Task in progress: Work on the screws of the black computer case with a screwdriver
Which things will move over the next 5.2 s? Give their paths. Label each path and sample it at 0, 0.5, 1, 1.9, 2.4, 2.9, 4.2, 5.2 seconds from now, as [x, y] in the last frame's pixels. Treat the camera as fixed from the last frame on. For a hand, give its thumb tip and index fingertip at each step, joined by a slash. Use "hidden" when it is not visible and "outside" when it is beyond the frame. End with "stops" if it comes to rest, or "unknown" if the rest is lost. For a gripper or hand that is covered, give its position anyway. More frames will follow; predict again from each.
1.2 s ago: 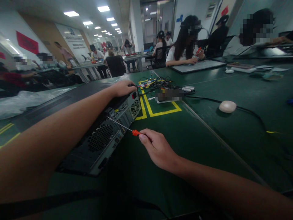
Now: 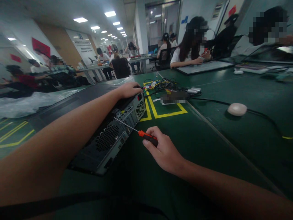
right hand: [145, 141]/[145, 139] [145, 138]/[143, 139] [147, 145]/[148, 136] [150, 135]/[148, 136] [149, 141]/[150, 137] [148, 138]/[147, 138] [147, 142]/[148, 136] [146, 140]/[147, 138]

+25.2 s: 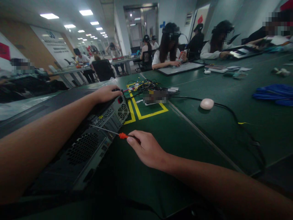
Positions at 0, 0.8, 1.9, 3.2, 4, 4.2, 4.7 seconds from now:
right hand: [128, 138]/[126, 141] [128, 142]/[129, 138] [127, 137]/[125, 137] [127, 141]/[128, 140] [125, 141]/[125, 137] [125, 146]/[127, 135] [126, 143]/[127, 139]

